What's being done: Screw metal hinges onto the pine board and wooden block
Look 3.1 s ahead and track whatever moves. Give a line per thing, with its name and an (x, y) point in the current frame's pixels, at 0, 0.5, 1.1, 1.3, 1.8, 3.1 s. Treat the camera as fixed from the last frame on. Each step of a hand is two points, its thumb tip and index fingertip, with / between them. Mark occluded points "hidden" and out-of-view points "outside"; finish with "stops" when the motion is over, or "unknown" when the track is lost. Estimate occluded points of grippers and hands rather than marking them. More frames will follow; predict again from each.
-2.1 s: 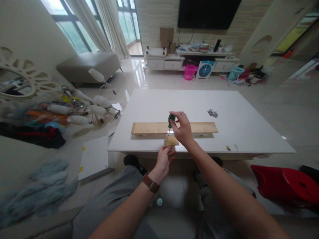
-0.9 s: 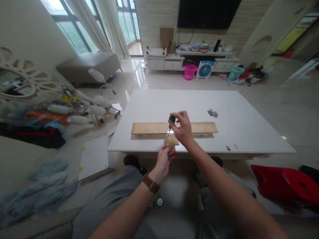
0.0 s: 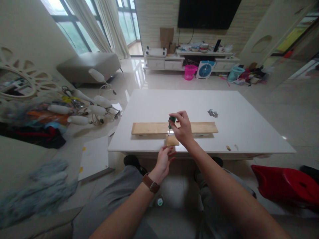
green-handled screwdriver: (171, 123) (171, 123) (171, 123) (171, 123) (171, 123) (181, 123)
right hand: (171, 121)/(168, 116) (170, 121)/(168, 116) (170, 121)/(169, 116) (174, 121)/(168, 113) (173, 120)/(168, 114) (182, 120)/(179, 112)

